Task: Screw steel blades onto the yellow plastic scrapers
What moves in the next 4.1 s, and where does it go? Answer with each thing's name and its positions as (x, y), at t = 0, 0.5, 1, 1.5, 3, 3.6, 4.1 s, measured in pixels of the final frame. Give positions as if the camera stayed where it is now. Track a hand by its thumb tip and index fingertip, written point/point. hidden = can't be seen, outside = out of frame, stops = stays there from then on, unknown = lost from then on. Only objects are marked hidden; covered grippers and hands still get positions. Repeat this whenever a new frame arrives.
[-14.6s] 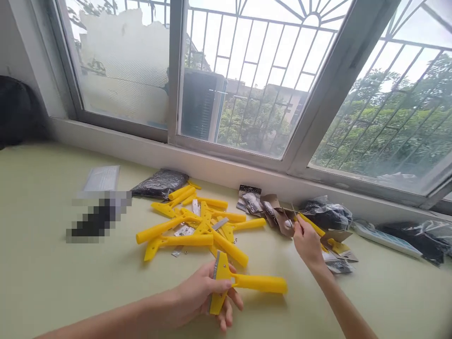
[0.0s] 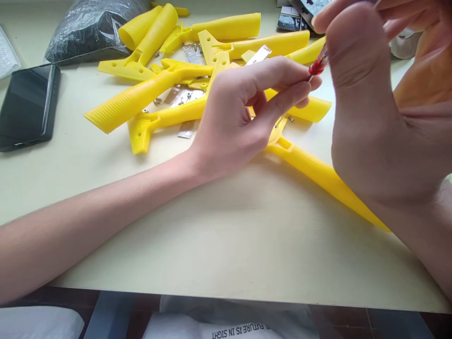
yellow plastic scraper: (300, 160) (300, 160) (300, 160) (302, 142) (336, 87) (267, 133) (355, 134)
small clear-handled screwdriver: (321, 59) (316, 48) (325, 35) hidden (350, 61) (292, 139) (298, 232)
left hand: (305, 97)/(318, 96) (313, 81)/(301, 100) (310, 84)/(310, 86) (279, 146)/(272, 111) (268, 60)/(266, 63) (240, 118)/(240, 147) (254, 140)/(250, 136)

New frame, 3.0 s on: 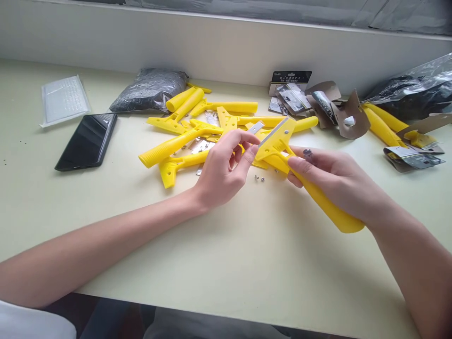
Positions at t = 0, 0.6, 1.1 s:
yellow plastic scraper: (295, 171) (256, 194) (300, 203)
small clear-handled screwdriver: (306, 155) (270, 198) (271, 257)
left hand: (260, 149)/(260, 147) (242, 182)/(240, 193) (250, 194)/(248, 184)
right hand: (287, 162)/(286, 173) (271, 201)/(256, 176) (247, 195)/(248, 210)

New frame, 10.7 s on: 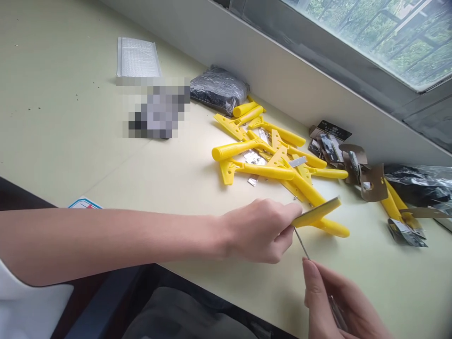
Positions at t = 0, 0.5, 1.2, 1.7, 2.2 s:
yellow plastic scraper: (316, 218) (320, 219) (318, 218) (320, 217) (309, 209)
small clear-handled screwdriver: hidden hidden (311, 268) (317, 263) (321, 244)
left hand: (288, 233)/(288, 234) (288, 232)/(289, 237) (287, 232)/(292, 235) (285, 221)/(284, 226) (272, 186)/(274, 195)

